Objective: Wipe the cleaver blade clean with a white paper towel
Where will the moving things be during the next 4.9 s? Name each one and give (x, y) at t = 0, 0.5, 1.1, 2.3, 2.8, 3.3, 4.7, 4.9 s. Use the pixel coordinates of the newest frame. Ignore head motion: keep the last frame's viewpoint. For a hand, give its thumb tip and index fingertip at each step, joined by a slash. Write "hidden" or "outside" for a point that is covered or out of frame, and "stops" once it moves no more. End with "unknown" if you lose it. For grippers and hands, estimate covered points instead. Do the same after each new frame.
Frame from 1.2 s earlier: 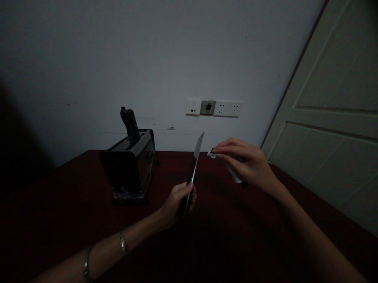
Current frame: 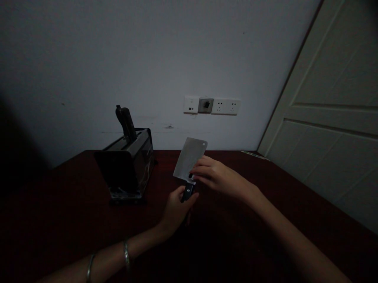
black-handled steel cleaver: (189, 167) (190, 166) (190, 165) (192, 167) (193, 167) (192, 164) (198, 175) (197, 176)
white paper towel: (193, 178) hidden hidden (209, 165) (217, 203) (218, 214) hidden (266, 259)
left hand: (199, 193)/(192, 197) (193, 190)/(194, 196) (194, 190)/(194, 195) (194, 188)/(194, 195) (202, 201)/(195, 194) (200, 195)/(197, 190) (198, 164)/(208, 183) (191, 150)/(209, 186)
right hand: (196, 178)/(189, 176) (199, 180)/(197, 186) (196, 181)/(196, 187) (214, 167)/(207, 169) (219, 201)/(218, 206) (216, 220)/(211, 207) (204, 201)/(189, 188) (208, 181)/(198, 165)

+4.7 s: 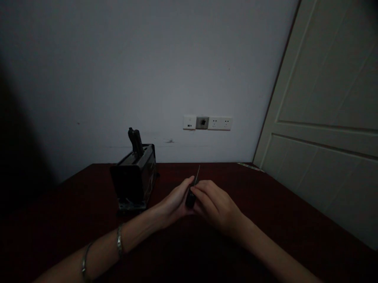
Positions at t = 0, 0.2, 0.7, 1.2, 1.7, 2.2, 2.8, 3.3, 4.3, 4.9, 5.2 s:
black-handled steel cleaver: (194, 184) (193, 183) (193, 169) (187, 167) (152, 146) (97, 109) (104, 120) (112, 126) (114, 125) (115, 127) (116, 128)
left hand: (195, 176)/(202, 190) (189, 165)/(202, 192) (195, 171)/(203, 155) (194, 160)/(197, 154) (156, 108)/(160, 113) (85, 53)/(99, 66) (101, 84)/(106, 89) (109, 92)/(115, 97) (112, 93)/(117, 97) (115, 95)/(120, 100) (116, 97)/(121, 102)
right hand: (198, 202)/(187, 193) (200, 187)/(193, 176) (195, 157)/(195, 150) (186, 150)/(187, 142) (197, 127)/(189, 129) (174, 194)/(171, 194) (174, 200)/(170, 204) (174, 200)/(171, 207) stops

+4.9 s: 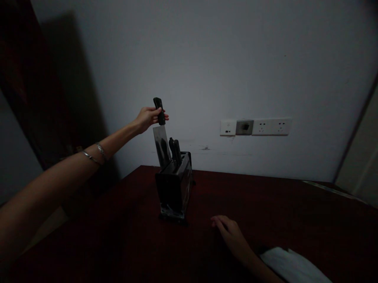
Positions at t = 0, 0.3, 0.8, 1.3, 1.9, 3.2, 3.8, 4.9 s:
black-handled steel cleaver: (161, 137) (161, 137) (163, 143) (165, 148) (166, 150) (167, 152) stops
left hand: (161, 109)/(164, 113) (161, 110)/(165, 114) (164, 118)/(168, 120) (167, 127)/(170, 128) (167, 133)/(170, 133) (169, 148)/(171, 148) (170, 152)/(172, 151) (171, 156)/(170, 145)

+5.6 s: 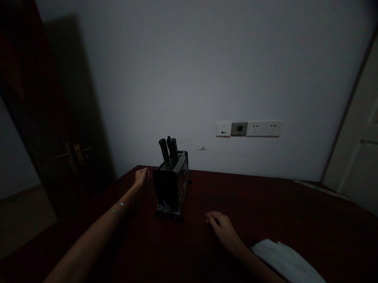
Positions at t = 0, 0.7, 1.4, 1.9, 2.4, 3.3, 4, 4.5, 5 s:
black-handled steel cleaver: (175, 150) (175, 150) (174, 148) (174, 151) (175, 149) (168, 131) (211, 100) (250, 172) (250, 198)
left hand: (151, 166)/(151, 166) (154, 179)/(153, 178) (154, 180)/(153, 180) unknown
right hand: (209, 214)/(206, 222) (205, 184)/(201, 185) (168, 155)/(173, 148) (168, 155)/(172, 154) (169, 141)/(173, 141) (160, 111)/(165, 109) (205, 72)/(211, 73) (245, 173)/(240, 159) (259, 210)/(244, 189)

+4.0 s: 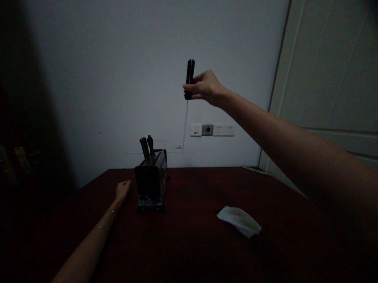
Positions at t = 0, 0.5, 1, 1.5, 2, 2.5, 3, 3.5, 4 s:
black-handled steel cleaver: (187, 106) (214, 156) (215, 175) (211, 182) (209, 183) (211, 182) (202, 178) stops
left hand: (131, 181)/(132, 186) (130, 179)/(131, 184) (122, 174)/(120, 182) (187, 183)/(192, 198) (203, 188)/(211, 206) (211, 198)/(213, 207) (210, 198)/(209, 206) (213, 208)/(212, 209) (216, 212)/(212, 213)
right hand: (183, 86)/(187, 88) (210, 154)/(207, 147) (219, 178)/(210, 167) (217, 190)/(203, 183) (214, 197)/(202, 191) (213, 199)/(201, 193) (216, 194)/(205, 179) (208, 183)/(202, 194) (203, 182)/(198, 196)

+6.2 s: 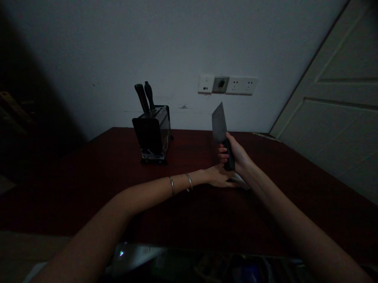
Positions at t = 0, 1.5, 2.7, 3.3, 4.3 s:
black-handled steel cleaver: (221, 130) (219, 150) (223, 153) (220, 152) (224, 151)
white paper towel: (239, 181) (208, 121) (224, 141) (221, 131) (229, 132)
left hand: (240, 188)/(239, 184) (205, 122)/(206, 124) (220, 157)/(224, 144) (218, 144)/(221, 131) (223, 150)/(228, 137)
right hand: (226, 133)/(222, 145) (229, 157)/(232, 166) (228, 156)/(232, 168) (227, 155)/(231, 170) (230, 155)/(233, 169)

